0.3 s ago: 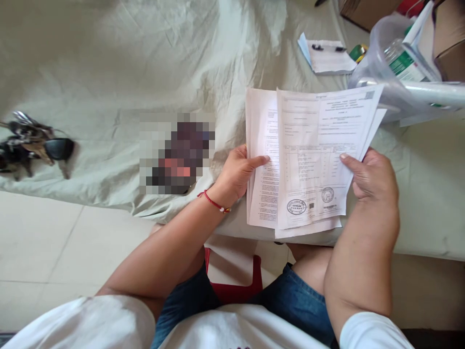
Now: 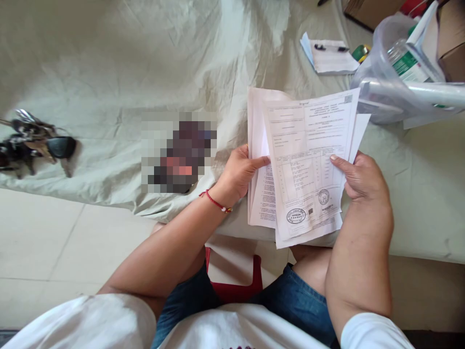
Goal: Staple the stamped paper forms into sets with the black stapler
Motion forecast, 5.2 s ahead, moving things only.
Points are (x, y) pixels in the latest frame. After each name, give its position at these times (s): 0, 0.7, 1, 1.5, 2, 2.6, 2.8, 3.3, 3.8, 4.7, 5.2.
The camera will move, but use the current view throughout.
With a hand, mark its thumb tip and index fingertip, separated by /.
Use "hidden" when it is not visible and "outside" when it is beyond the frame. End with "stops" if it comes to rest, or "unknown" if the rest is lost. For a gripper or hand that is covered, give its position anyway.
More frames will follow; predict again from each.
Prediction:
stack of stamped paper forms: (304, 163) (305, 163) (313, 160) (313, 160) (301, 164) (298, 168) (295, 170) (309, 162) (307, 161) (306, 161) (307, 157)
left hand: (283, 157)/(272, 151) (267, 145)/(264, 152) (267, 144)/(263, 152) (269, 143)/(266, 151) (282, 146)/(270, 152) (284, 148)/(270, 155) (283, 146)/(270, 155) (273, 138)/(264, 153) (264, 134)/(260, 150) (272, 141)/(274, 149) (265, 141)/(266, 150)

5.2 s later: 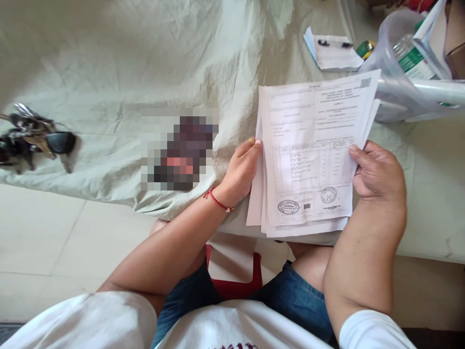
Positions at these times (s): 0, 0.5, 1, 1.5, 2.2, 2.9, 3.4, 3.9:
right hand: (343, 143)/(345, 142) (340, 142)/(342, 141) (338, 141)/(347, 150) (333, 149)/(346, 154) (335, 148)/(346, 152) (348, 138)/(358, 149) (338, 143)/(346, 149) (331, 143)/(340, 151)

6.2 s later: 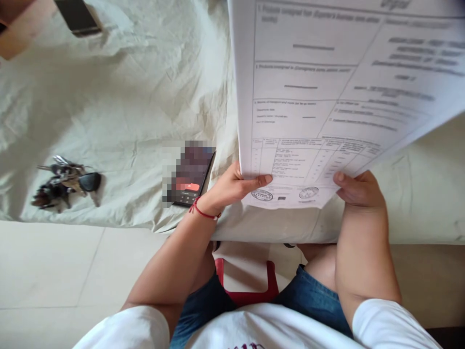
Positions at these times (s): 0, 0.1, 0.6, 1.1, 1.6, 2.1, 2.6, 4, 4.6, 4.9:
stack of stamped paper forms: (323, 105) (320, 121) (294, 170) (301, 201) (293, 222) (306, 245) (302, 241) (296, 237) stops
left hand: (281, 178)/(279, 170) (286, 183)/(284, 174) (266, 152)/(269, 165) (276, 162)/(272, 176) (270, 171)/(261, 184) (268, 184)/(257, 196) (263, 188)/(262, 194) unknown

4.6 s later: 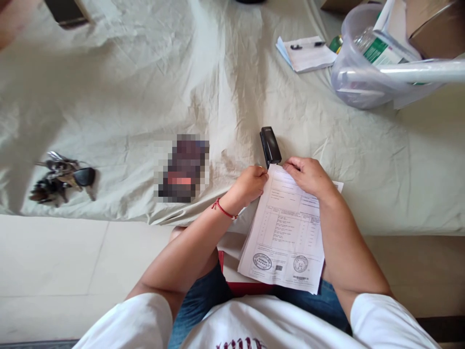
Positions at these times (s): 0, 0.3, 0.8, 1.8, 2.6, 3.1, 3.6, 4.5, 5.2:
stack of stamped paper forms: (288, 231) (286, 231) (286, 232) (283, 223) (280, 225) (279, 225) (280, 226) (276, 229) (287, 191)
left hand: (266, 177)/(262, 182) (265, 177)/(262, 182) (260, 172)/(255, 179) (255, 167)/(256, 173) (251, 167)/(254, 173) (251, 166)/(252, 174) (253, 165)/(251, 173) (254, 175)/(257, 182) (244, 150)/(244, 154)
right hand: (283, 166)/(290, 176) (282, 168)/(290, 177) (279, 168)/(280, 176) (279, 162)/(264, 144) (266, 158)/(262, 144) (276, 167)/(259, 154) (271, 170)/(254, 156) (283, 162)/(266, 157) (327, 155)/(319, 159)

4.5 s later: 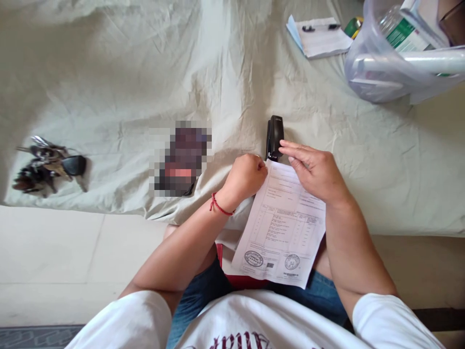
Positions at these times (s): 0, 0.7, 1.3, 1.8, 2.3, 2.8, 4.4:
stack of stamped paper forms: (280, 227) (295, 188) (303, 168) (298, 157) (297, 157) (296, 157) (283, 159)
left hand: (259, 169)/(262, 177) (250, 141)/(250, 146) (265, 127)/(253, 146) (274, 145)/(273, 156) (272, 144)/(268, 151) unknown
right hand: (291, 157)/(273, 151) (343, 150)/(332, 155) (328, 141)/(327, 137) (326, 136)/(328, 132) (313, 150)/(321, 135) (324, 135)/(327, 135) (346, 131)/(353, 128)

